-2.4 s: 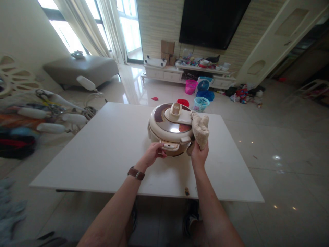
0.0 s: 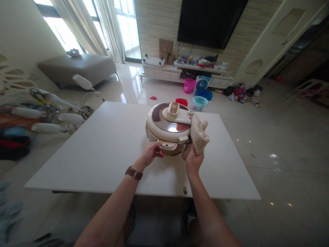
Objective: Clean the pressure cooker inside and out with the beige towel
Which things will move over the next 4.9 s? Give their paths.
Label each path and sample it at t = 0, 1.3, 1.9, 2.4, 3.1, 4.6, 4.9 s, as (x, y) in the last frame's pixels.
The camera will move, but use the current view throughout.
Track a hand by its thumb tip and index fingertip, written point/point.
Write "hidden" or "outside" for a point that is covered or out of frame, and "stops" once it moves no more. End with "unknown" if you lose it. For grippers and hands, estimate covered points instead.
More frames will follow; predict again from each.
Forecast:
beige patterned towel: (198, 135) (180, 147) (192, 149) (185, 153) (188, 153) stops
right hand: (193, 143)/(195, 140) (171, 161)/(177, 151) (190, 146)/(189, 144) (186, 150)/(186, 147) stops

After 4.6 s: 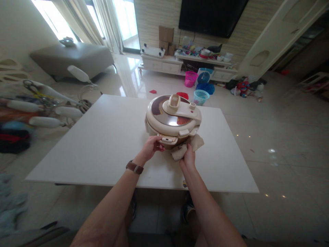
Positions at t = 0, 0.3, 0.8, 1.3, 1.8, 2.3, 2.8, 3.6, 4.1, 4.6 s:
beige patterned towel: (188, 148) (188, 148) (182, 148) (183, 148) (180, 150) (201, 140) (202, 139) hidden hidden (200, 127)
right hand: (188, 143)/(187, 142) (188, 143)/(186, 142) (180, 147)/(180, 144) (180, 147)/(180, 144) (175, 150)/(174, 147) (199, 139)/(199, 137) (203, 140)/(203, 137) unknown

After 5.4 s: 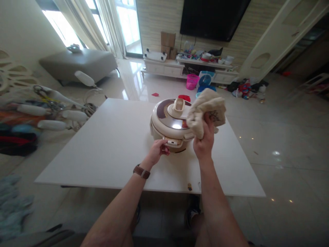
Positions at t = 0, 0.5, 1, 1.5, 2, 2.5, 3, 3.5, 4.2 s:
beige patterned towel: (207, 113) (191, 120) (194, 123) (196, 122) (194, 122) (197, 122) (190, 126) stops
right hand: (196, 132)/(198, 118) (188, 135)/(185, 123) (190, 138)/(188, 126) (191, 138)/(191, 124) (190, 138)/(190, 126) (193, 137)/(195, 125) (185, 142)/(184, 129) stops

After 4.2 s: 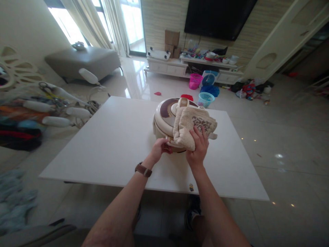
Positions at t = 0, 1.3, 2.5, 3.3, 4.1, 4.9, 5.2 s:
beige patterned towel: (194, 127) (194, 128) (208, 134) (201, 146) (195, 149) (169, 160) (160, 163)
left hand: (168, 140)/(171, 144) (168, 140)/(171, 145) (168, 139)/(170, 144) (168, 140)/(171, 144) (168, 140)/(171, 144) (154, 136)/(157, 139) (155, 142)/(157, 146)
right hand: (190, 143)/(189, 131) (190, 144)/(191, 132) (207, 145)/(211, 138) (197, 145)/(198, 142) (194, 147)/(195, 144) (173, 157)/(174, 152) (169, 156)/(166, 152)

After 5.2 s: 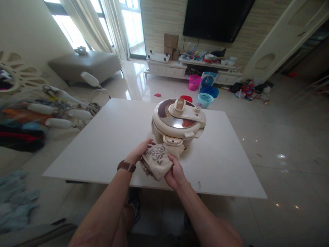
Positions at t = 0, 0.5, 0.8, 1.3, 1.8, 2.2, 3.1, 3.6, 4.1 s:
cream and brown pressure cooker: (178, 126) (178, 126) (178, 126) (178, 126) (177, 125) (177, 125) (169, 123) (161, 120) (163, 121)
beige patterned towel: (158, 161) (158, 160) (178, 161) (205, 142) (205, 140) (205, 141) (199, 144) (199, 143) (196, 143)
left hand: (154, 141)/(155, 146) (151, 138)/(153, 139) (152, 137)/(153, 136) (164, 145)/(155, 136) (180, 147)/(161, 133) (181, 146)/(161, 132) (160, 138)/(146, 126) (143, 130)/(136, 131) (169, 134)/(172, 139)
right hand: (167, 155)/(164, 151) (168, 154)/(163, 151) (186, 154)/(180, 151) (208, 141)/(207, 137) (206, 139)/(203, 135) (206, 140)/(204, 135) (201, 144)/(198, 140) (202, 144)/(199, 139) (199, 142)/(197, 138)

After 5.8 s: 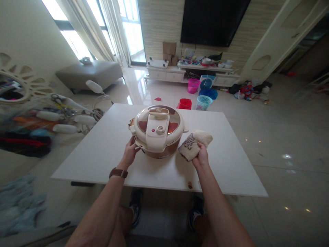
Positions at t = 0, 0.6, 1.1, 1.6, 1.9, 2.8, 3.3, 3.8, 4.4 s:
cream and brown pressure cooker: (159, 131) (170, 125) (173, 125) stops
beige patterned towel: (195, 145) (194, 149) (167, 166) (137, 155) (136, 129) (169, 123) (152, 124) (153, 139) (155, 142)
left hand: (140, 142)/(140, 134) (156, 139)/(153, 127) (159, 150)/(164, 157) (133, 150)/(138, 145) (145, 137)/(141, 132) (174, 128)/(178, 120) (152, 123)/(149, 120) (155, 140)/(150, 134) (160, 144)/(159, 141)
right hand: (197, 144)/(195, 139) (197, 148)/(196, 145) (175, 160)/(167, 158) (181, 155)/(178, 156) (190, 153)/(189, 152) (202, 154)/(201, 154) (198, 152)/(198, 152) (195, 151)/(194, 152) (192, 149)/(192, 149)

